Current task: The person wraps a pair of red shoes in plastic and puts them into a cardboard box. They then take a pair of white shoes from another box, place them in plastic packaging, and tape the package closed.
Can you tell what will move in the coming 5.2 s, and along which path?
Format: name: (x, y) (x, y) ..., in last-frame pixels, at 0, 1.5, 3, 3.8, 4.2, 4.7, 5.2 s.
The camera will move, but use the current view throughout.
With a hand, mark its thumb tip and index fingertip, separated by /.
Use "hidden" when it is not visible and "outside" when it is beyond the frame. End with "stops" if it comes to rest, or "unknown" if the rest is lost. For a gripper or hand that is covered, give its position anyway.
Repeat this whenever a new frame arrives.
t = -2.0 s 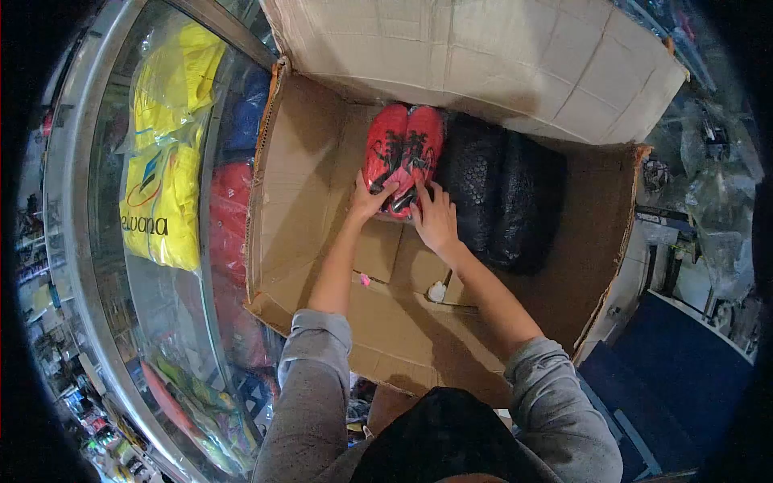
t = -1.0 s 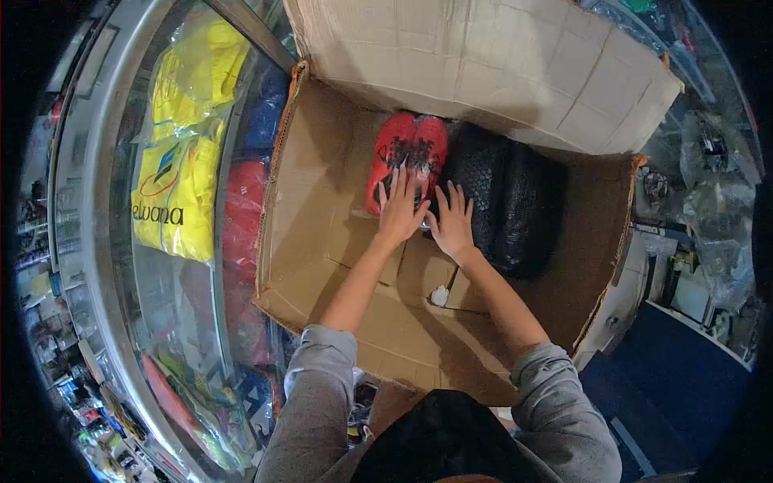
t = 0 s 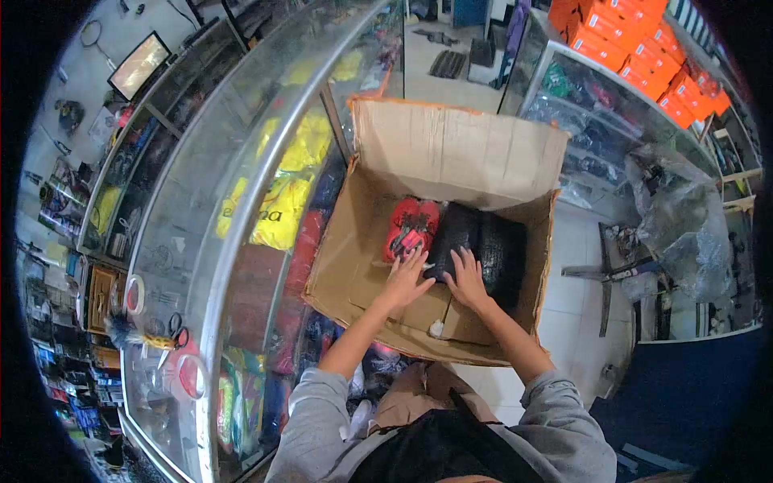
left hand: (433, 281)/(425, 252) (418, 477)/(410, 475) outside outside outside outside outside
right hand: (444, 275)/(453, 249) (446, 390)/(443, 381) outside outside outside outside outside

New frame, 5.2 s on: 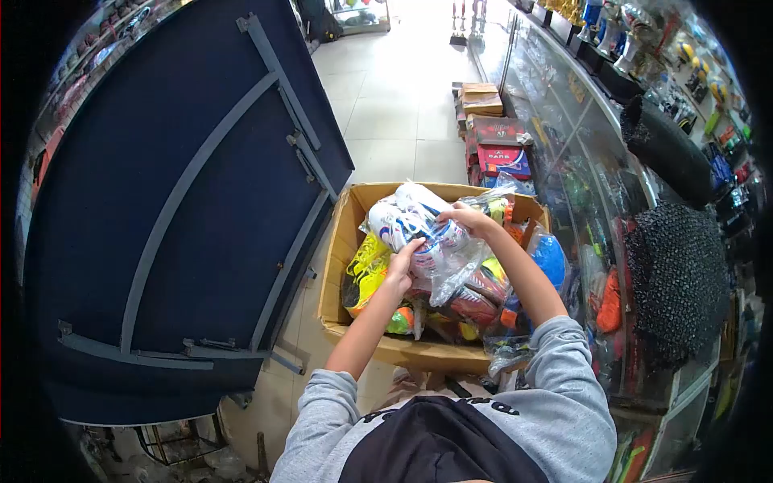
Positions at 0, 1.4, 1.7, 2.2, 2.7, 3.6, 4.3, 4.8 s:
white shoes in clear plastic bag: (414, 226) (652, 385) (672, 426) (677, 448) (688, 445) (685, 453) stops
left hand: (422, 238)/(423, 239) (630, 401)/(634, 383) (658, 431)/(664, 418) (686, 434)/(685, 413) (688, 431)/(698, 412) (653, 457)/(658, 457) (654, 452)/(661, 450) (648, 471)/(655, 471)
right hand: (435, 218)/(441, 213) (654, 414)/(659, 394) (667, 449)/(670, 435) (675, 462)/(672, 457) (682, 452)/(681, 450) (644, 481)/(649, 482) outside outside

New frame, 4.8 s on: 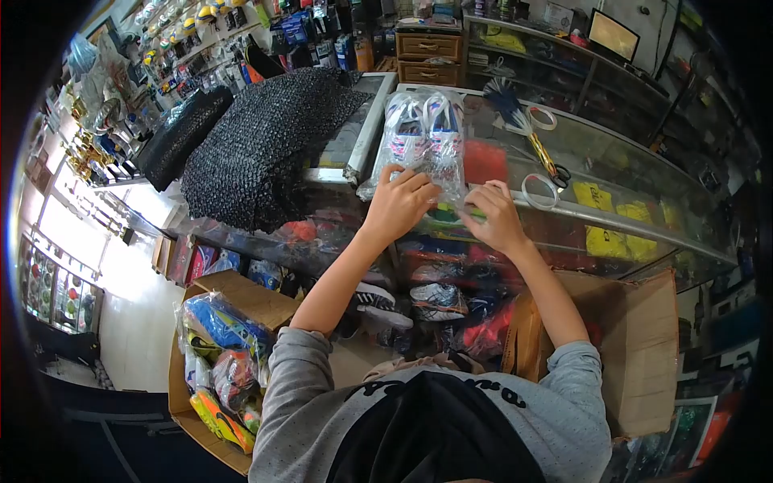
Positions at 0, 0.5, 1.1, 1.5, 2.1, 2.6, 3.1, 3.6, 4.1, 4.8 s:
white shoes in clear plastic bag: (424, 133) (418, 122) (420, 120) (420, 122) (417, 123) (417, 127) (409, 122) (412, 125) (417, 131) (417, 116)
left hand: (431, 204)/(435, 189) (432, 177)/(435, 168) (436, 181)/(440, 156) (424, 179)/(429, 149) (361, 193)/(358, 189) (376, 200)/(359, 190) (364, 215)/(355, 206) (368, 210)/(359, 186) (370, 223)/(365, 203) (401, 146)/(394, 136)
right hand: (462, 212)/(470, 202) (440, 141)/(452, 121) (466, 193)/(470, 184) (458, 233)/(464, 229) (487, 182)/(494, 172) (464, 174)/(469, 157) (412, 148)/(396, 134) (451, 194)/(467, 171) (488, 215)/(496, 208) (450, 139)/(457, 131)

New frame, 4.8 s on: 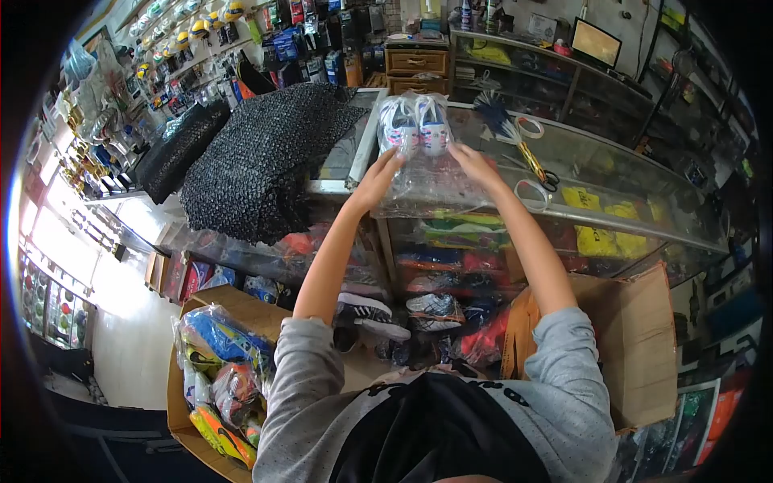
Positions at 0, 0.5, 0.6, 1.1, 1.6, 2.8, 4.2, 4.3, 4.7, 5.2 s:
thin roll of clear tape: (531, 196) (531, 196) (531, 196) (531, 196) (530, 191) (543, 193) (516, 195) (516, 195) stops
black-handled scissors: (543, 176) (543, 176) (543, 176) (543, 176) (543, 176) (543, 176) (543, 176) (543, 176) (543, 180) (583, 196)
left hand: (402, 156)/(394, 148) (370, 209)/(367, 174) (375, 185)/(363, 152) (425, 177)/(413, 142) (502, 186)/(506, 167) (550, 199)/(544, 196) (525, 193)/(520, 167) (525, 190)/(520, 165) (520, 186)/(513, 162) (519, 187)/(511, 161)
right hand: (446, 150)/(451, 142) (491, 172)/(492, 170) (475, 158)/(479, 147) (436, 174)/(444, 142) (522, 185)/(525, 171) (565, 204)/(565, 194) (532, 165)/(538, 154) (544, 163)/(549, 154) (547, 184)/(552, 177) (581, 213)/(580, 203)

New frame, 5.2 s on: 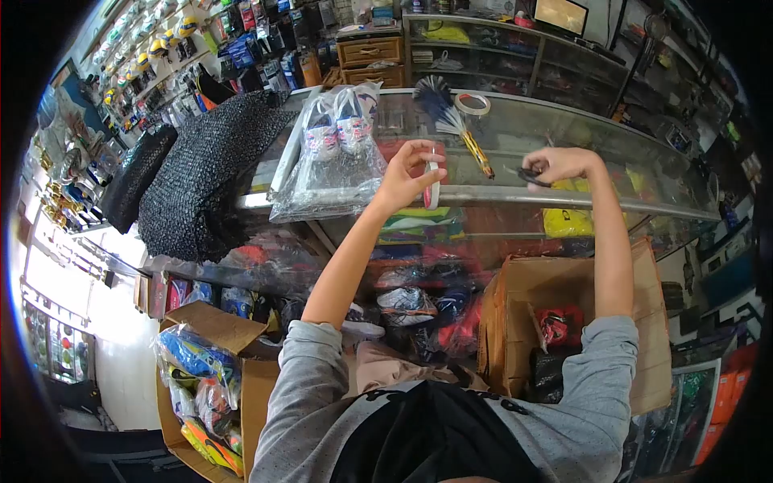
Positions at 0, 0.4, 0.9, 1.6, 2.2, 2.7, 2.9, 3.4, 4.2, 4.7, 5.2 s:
black-handled scissors: (529, 175) (488, 162) (511, 147) (516, 170) (516, 170) (516, 170) (516, 170) (512, 165) (492, 164) (489, 162) (489, 145)
right hand: (528, 196)/(528, 183) (497, 176)/(506, 170) (521, 158)/(534, 159) (438, 148)/(441, 146) (428, 178)/(441, 168) (433, 155)/(434, 150) (429, 153)/(433, 142) (521, 177)/(528, 172) (500, 178)/(505, 165) (500, 173)/(504, 168) (480, 155)/(489, 153)

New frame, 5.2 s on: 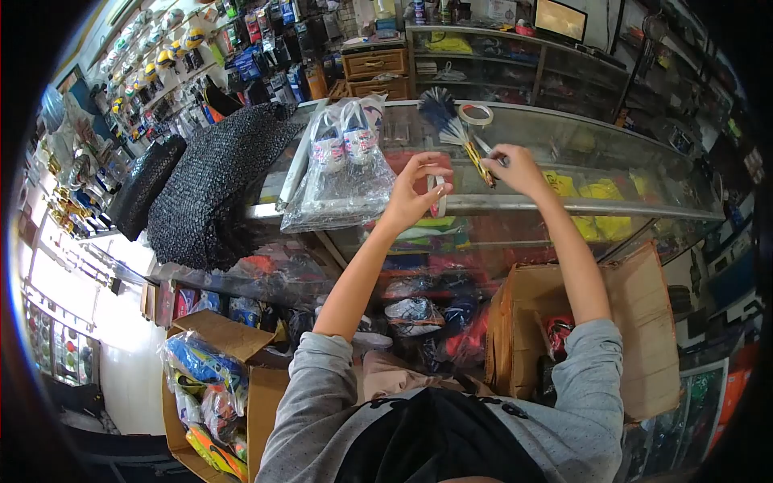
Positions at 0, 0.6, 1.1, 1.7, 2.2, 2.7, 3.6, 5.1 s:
white shoes in clear plastic bag: (343, 140) (343, 140) (343, 140) (343, 140) (343, 140) (343, 140) (337, 143) (326, 145)
thin roll of clear tape: (436, 196) (449, 193) (479, 191) (474, 188) (469, 199) (469, 199) hidden hidden
left hand: (449, 188)/(438, 156) (460, 192)/(452, 157) (490, 201)/(481, 166) (471, 185)/(468, 167) (431, 195)/(430, 174) (407, 193)/(410, 170) (289, 228)/(279, 219) (311, 170)/(283, 137)
right hand: (483, 164)/(492, 162) (457, 178)/(461, 174) (502, 189)/(506, 190) (493, 181)/(505, 173) (442, 180)/(442, 174) (386, 231)/(390, 216) (392, 196)/(392, 176) (382, 149)/(393, 131)

